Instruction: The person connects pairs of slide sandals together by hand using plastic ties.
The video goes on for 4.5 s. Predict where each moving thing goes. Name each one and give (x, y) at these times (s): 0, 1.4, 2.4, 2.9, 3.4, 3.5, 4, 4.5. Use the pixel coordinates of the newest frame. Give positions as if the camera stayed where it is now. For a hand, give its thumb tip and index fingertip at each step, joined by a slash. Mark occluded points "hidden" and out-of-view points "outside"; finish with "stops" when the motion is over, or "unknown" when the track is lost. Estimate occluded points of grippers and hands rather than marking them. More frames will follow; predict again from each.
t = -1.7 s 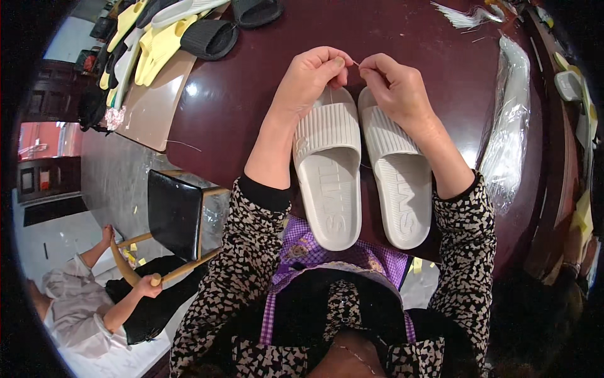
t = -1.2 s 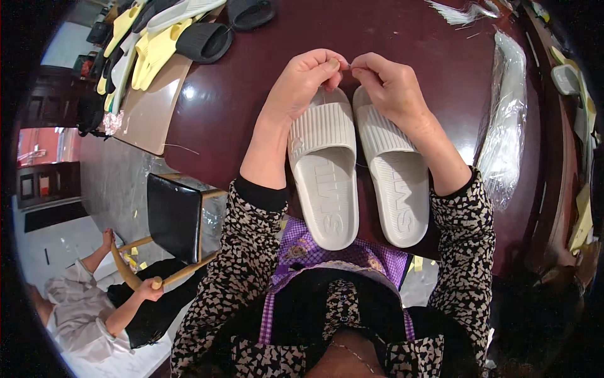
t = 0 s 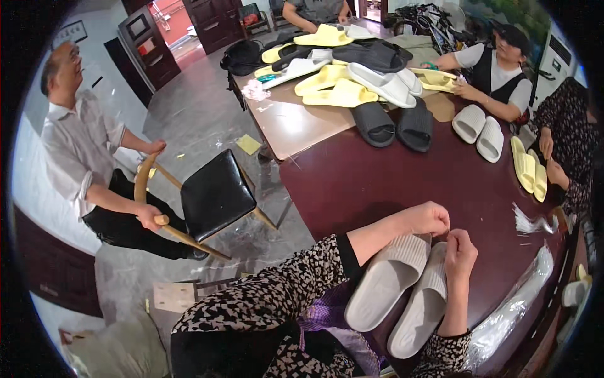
left hand: (445, 232)/(446, 234) (375, 206)/(374, 199) (264, 245)/(294, 220) unknown
right hand: (453, 236)/(452, 235) (477, 229)/(476, 223) (470, 282)/(469, 278) (454, 293)/(454, 289) (457, 295)/(457, 290) (459, 295)/(458, 289) unknown

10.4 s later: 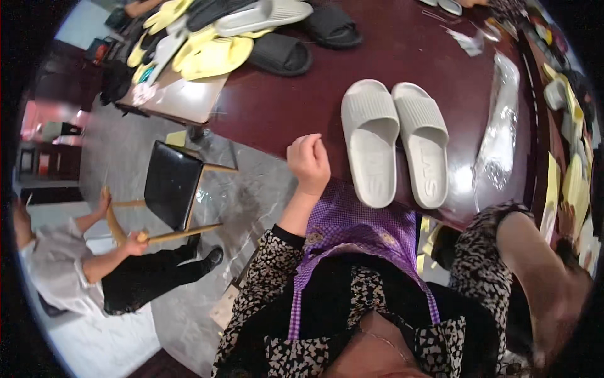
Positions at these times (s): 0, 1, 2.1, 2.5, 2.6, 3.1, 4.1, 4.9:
light grey slide sandal (left foot): (370, 142) (383, 141) hidden hidden hidden hidden hidden hidden
light grey slide sandal (right foot): (422, 144) (421, 126) hidden hidden hidden hidden hidden hidden
thin clear plastic tie: hidden hidden hidden (469, 272) (329, 144) (405, 175) hidden hidden
left hand: (319, 140)/(319, 136) (312, 146)/(312, 141) (304, 141)/(301, 134) (308, 137)/(306, 133) (317, 137)/(315, 132) (421, 182)/(426, 172) (382, 163)/(383, 159) (251, 176)/(256, 170)
right hand: (575, 242)/(568, 192) (405, 126)/(412, 133) (481, 189)/(488, 186) (479, 178)/(485, 172) (482, 179)/(488, 171) (470, 211)/(475, 204) (480, 150)/(487, 135) (372, 136)/(350, 115)

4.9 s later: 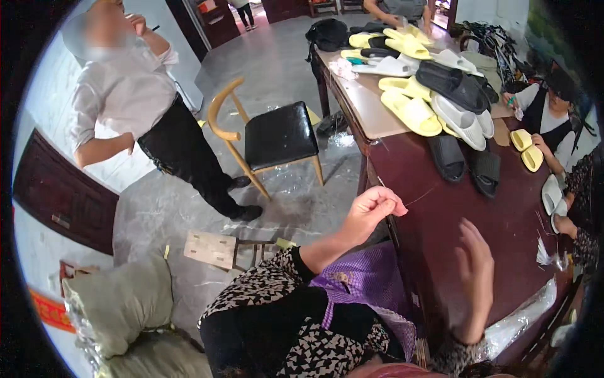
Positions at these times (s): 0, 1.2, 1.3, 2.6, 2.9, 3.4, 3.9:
thin clear plastic tie: hidden (377, 213) (381, 214) (394, 193) (401, 196) (462, 225) (477, 248)
left hand: (391, 200)/(396, 200) (377, 219)/(380, 220) (378, 222)/(380, 222) (384, 251)/(385, 250) (372, 240)/(373, 237) (392, 243)/(399, 237) (392, 204)/(403, 193)
right hand: (462, 251)/(467, 228) (385, 217)/(379, 218) (391, 214)/(384, 215) (393, 217)/(387, 219) (399, 211)/(393, 211) (447, 232)/(444, 230) (464, 257)/(460, 253)

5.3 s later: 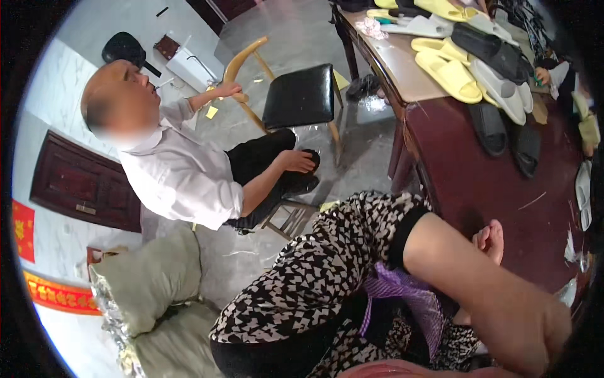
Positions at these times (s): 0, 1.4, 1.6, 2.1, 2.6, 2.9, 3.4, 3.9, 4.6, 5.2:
thin clear plastic tie: (514, 212) (506, 228) (508, 226) (507, 224) (508, 223) (508, 224) (508, 224) (509, 224) (505, 222) (502, 221)

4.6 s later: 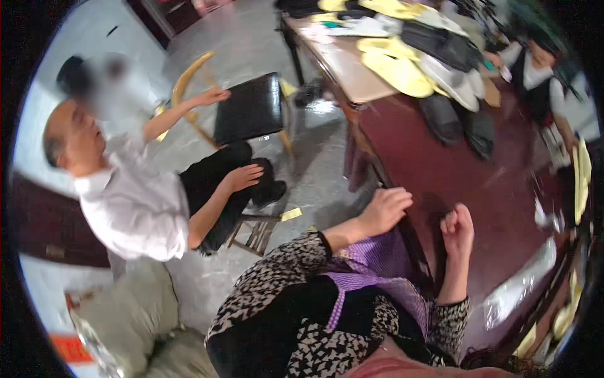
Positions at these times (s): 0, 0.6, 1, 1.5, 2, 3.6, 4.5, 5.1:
thin clear plastic tie: (471, 199) (468, 198) (480, 194) (470, 185) (436, 164) (462, 188) (507, 228) (488, 215)
left hand: (400, 214)/(409, 201) (321, 87)/(324, 88) (379, 109)/(388, 110) (277, 224)/(287, 229) (292, 237)/(296, 240) (347, 206)/(348, 209) (481, 210)/(479, 207) (476, 198)/(474, 198)
right hand: (463, 209)/(458, 207) (460, 208)/(454, 207) (463, 211)/(457, 209) (462, 195)/(458, 192) (433, 177)/(428, 175) (454, 206)/(448, 202) (493, 232)/(491, 228) (472, 221)/(470, 218)

